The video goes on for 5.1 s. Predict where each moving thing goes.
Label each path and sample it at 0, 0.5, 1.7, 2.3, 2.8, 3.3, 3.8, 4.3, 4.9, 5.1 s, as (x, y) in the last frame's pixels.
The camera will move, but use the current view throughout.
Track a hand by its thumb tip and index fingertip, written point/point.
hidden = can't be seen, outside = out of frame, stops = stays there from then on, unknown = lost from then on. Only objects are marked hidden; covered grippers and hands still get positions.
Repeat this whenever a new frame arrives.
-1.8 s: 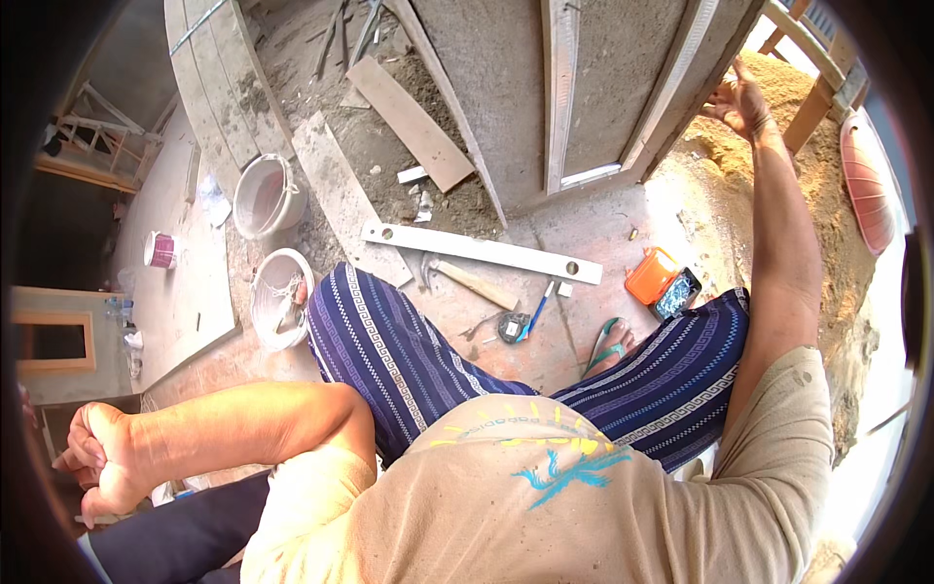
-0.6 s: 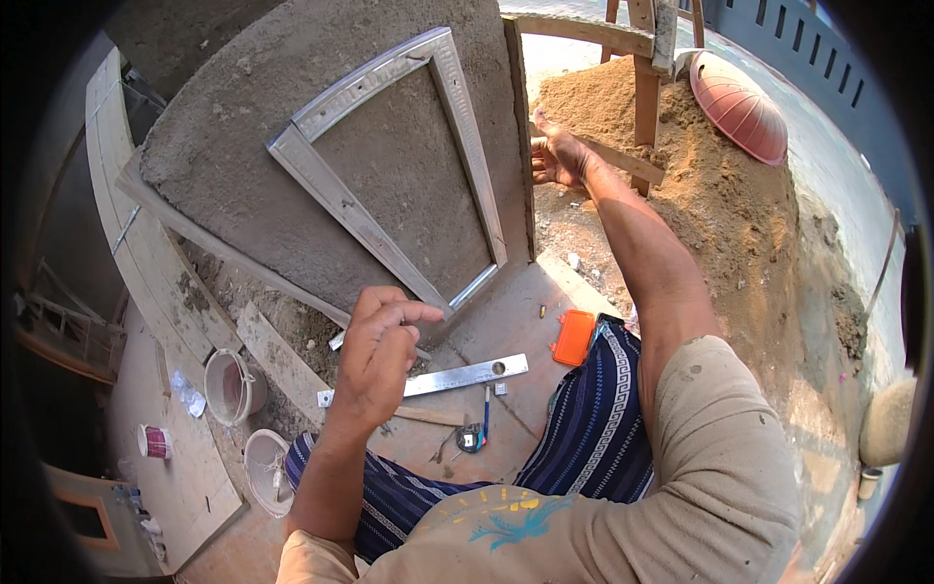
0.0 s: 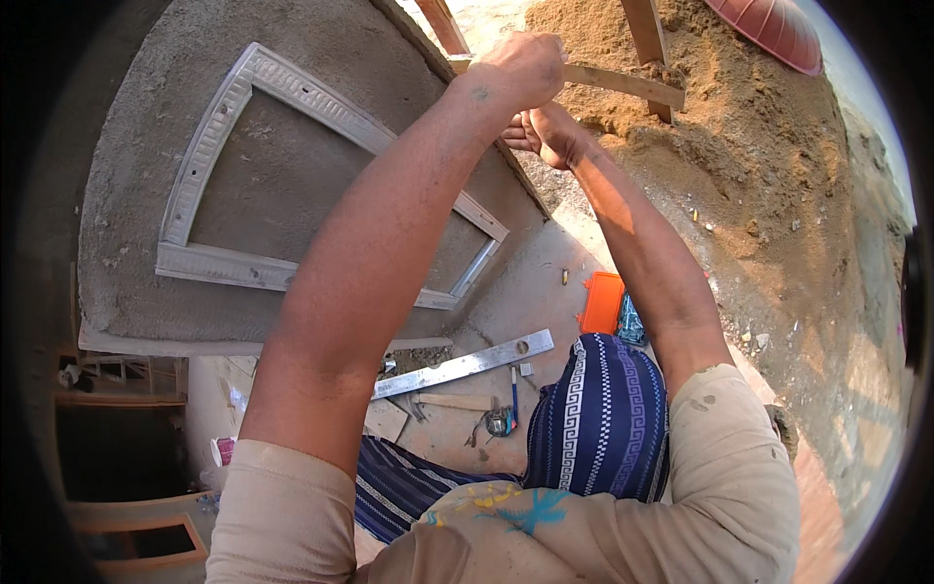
claw hammer with wooden handle: (447, 401) (447, 401) (420, 419) (606, 206) (565, 202) (564, 209) (565, 210) (565, 214) (598, 198) (591, 198)
left hand: (555, 65)/(544, 65) (521, 115)/(518, 106) (503, 108)/(503, 114) (503, 112)/(494, 112) (500, 107)/(487, 114) (499, 163)/(493, 161) (517, 150)/(512, 151) (506, 177)/(503, 179) stops
right hand: (512, 86)/(491, 106) (533, 92)/(513, 104) (502, 398)/(498, 383) (597, 216)/(604, 229) (554, 209)/(561, 221) (550, 210)/(556, 231) (553, 209)/(559, 232) (552, 212)/(553, 235) (590, 202)/(588, 209) (583, 200)/(581, 206)

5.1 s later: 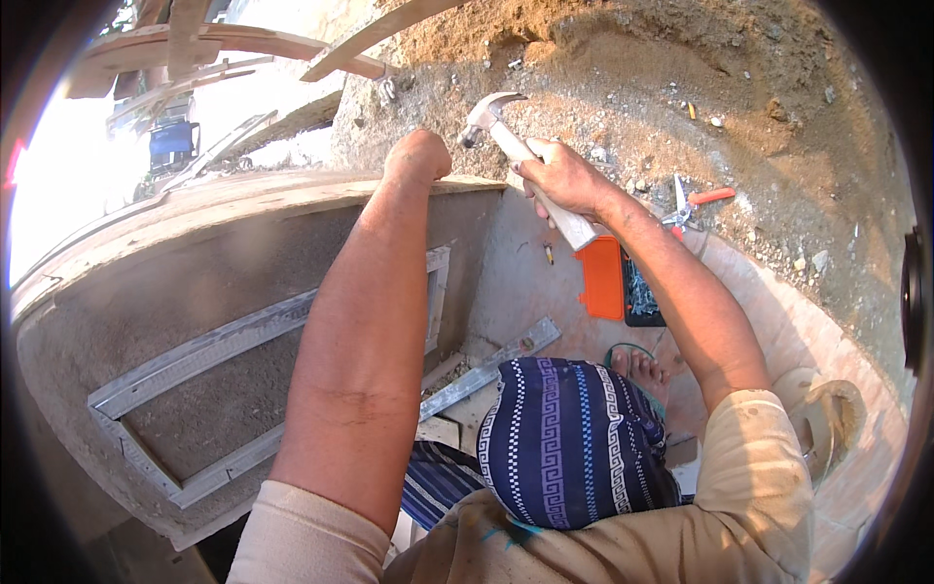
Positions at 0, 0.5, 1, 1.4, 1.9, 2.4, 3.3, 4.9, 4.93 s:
claw hammer with wooden handle: (527, 162) (526, 139) (513, 161) (511, 165) (524, 149) (548, 124) (568, 122) (512, 162) (516, 152)
right hand: (518, 166)/(523, 171) (515, 138)/(511, 137) (506, 157)/(507, 158) (501, 168)/(500, 171) (515, 149)/(513, 153) (534, 116)/(535, 108) (556, 118)/(551, 110) (503, 169)/(503, 167) (511, 154)/(509, 152)

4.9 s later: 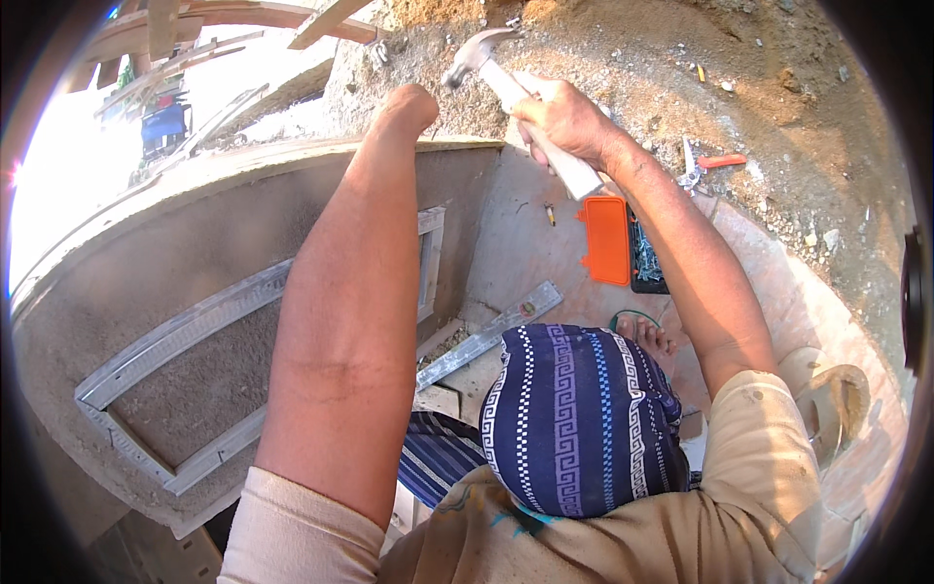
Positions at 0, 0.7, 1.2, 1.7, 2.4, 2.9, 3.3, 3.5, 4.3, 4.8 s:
claw hammer with wooden handle: (520, 105) (510, 130) (512, 129) (558, 236) (565, 314) (590, 341) (599, 362) (606, 363) (616, 318) (581, 360)
left hand: (416, 117)/(417, 121) (423, 113)/(423, 117) (436, 114)/(432, 112) (450, 95)/(447, 93) (466, 420)/(467, 415) (512, 406)/(509, 398) (534, 391)/(533, 387) (531, 382)/(530, 380) (502, 378)/(499, 377) (448, 382)/(441, 380)
right hand: (515, 106)/(513, 105) (510, 134)/(507, 131) (506, 117)/(505, 115) (571, 253)/(551, 208) (590, 295)/(580, 268) (640, 315)/(625, 303) (640, 351)/(628, 333) (634, 347)/(621, 326) (644, 310)/(636, 277) (629, 340)/(626, 319)

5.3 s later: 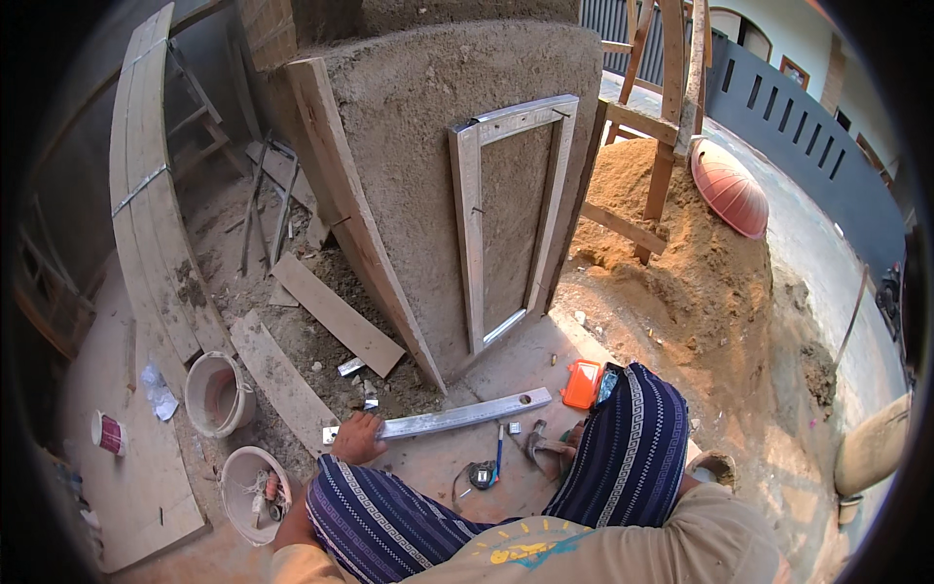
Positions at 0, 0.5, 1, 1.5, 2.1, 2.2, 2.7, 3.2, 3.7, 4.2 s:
claw hammer with wooden handle: (553, 445) (553, 445) (549, 442) (653, 309) (618, 273) (586, 267) (507, 288) (526, 283) (563, 328) (506, 284)
silver spirit level: (439, 420) (486, 391) (447, 468) (456, 463) stops
left hand: (380, 441)/(379, 424) (404, 430)/(390, 426) (381, 480)/(376, 485) (334, 360)/(325, 350) (475, 145)/(410, 7) (474, 154)/(411, 12) (475, 152)/(416, 24) (462, 159)/(404, 23) stops
right hand: (566, 395)/(567, 387) (575, 403)/(577, 394) (566, 405)/(568, 397) (661, 331)/(659, 314) (546, 265)/(544, 281) (510, 267)/(512, 280) (456, 305)/(461, 315) (469, 304)/(469, 315) (476, 305)/(472, 317) (451, 316)/(454, 318)

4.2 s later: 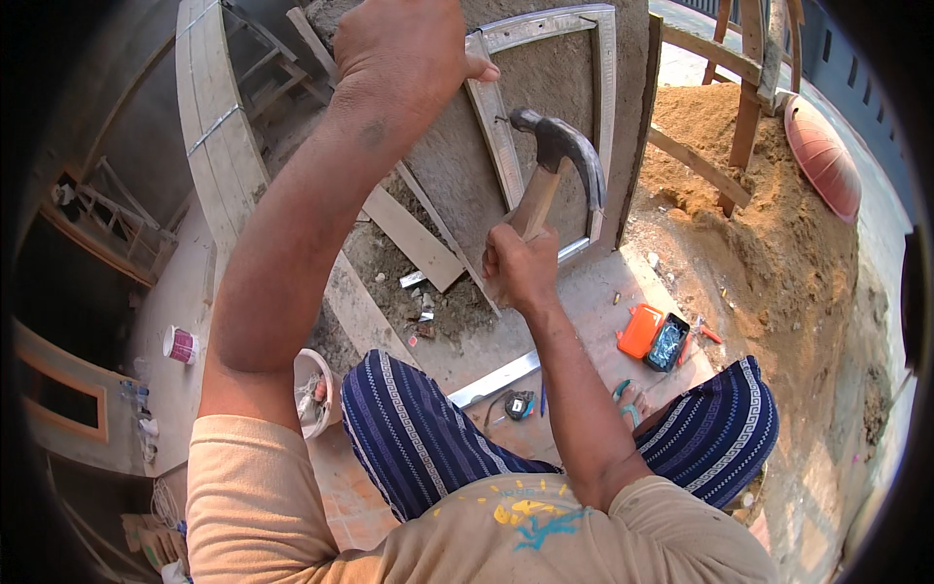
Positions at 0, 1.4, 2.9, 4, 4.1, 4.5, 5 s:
claw hammer with wooden handle: (537, 199) (541, 213) (536, 217) (547, 196) (568, 189) (571, 184) (567, 191)
small metal nail: hidden hidden (456, 272) (499, 91) stops
left hand: (483, 73)/outside (476, 77)/outside (463, 268)/(469, 255) (485, 99)/(493, 85) (479, 102)/(495, 88) (475, 102)/(494, 88) (481, 95)/(491, 82)
right hand: (490, 230)/(495, 233) (500, 230)/(499, 242) (509, 239)/(510, 250) (509, 221)/(514, 230) (514, 209)/(522, 217) stops

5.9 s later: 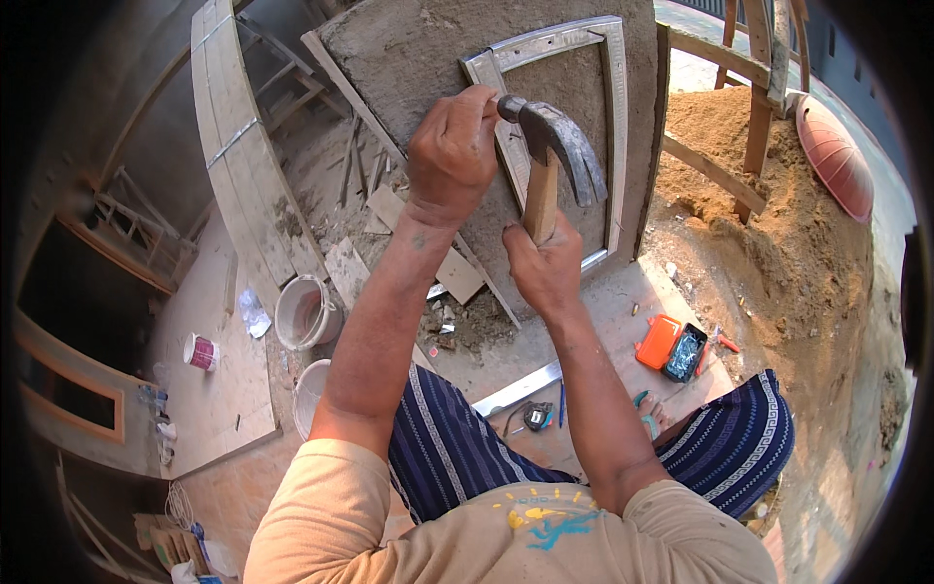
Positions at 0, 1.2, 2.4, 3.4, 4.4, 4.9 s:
claw hammer with wooden handle: (544, 178) (571, 189) (554, 178) (505, 354) (540, 339) (668, 329)
left hand: (492, 112)/(495, 91) (501, 109)/(503, 74) (440, 100)/(490, 47) (375, 341)/(377, 327) (499, 429)/(501, 415) (478, 428)/(475, 412)
right hand: (514, 219)/(523, 234) (529, 213)/(533, 227) (522, 211)/(525, 223) (515, 365)/(523, 354) (564, 335)/(565, 325) (677, 341)/(692, 331)

